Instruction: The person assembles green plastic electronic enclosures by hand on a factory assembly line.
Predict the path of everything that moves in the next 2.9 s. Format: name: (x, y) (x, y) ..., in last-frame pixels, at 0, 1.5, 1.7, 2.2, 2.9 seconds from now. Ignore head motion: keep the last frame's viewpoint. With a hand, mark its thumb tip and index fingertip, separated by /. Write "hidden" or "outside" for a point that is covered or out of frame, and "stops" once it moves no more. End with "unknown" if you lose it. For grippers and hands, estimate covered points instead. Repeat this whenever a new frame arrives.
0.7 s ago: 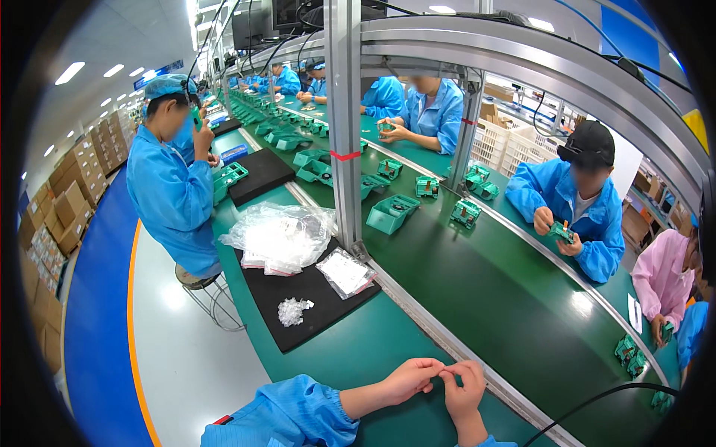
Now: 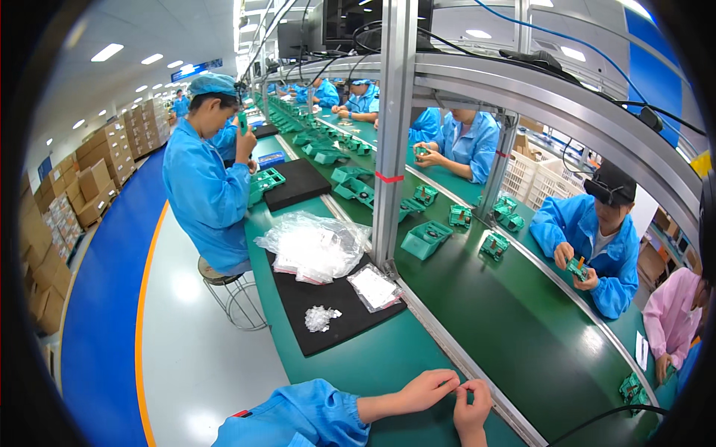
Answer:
left hand: (458, 376)/(455, 380) outside outside outside outside
right hand: (460, 389)/(464, 390) outside outside outside unknown

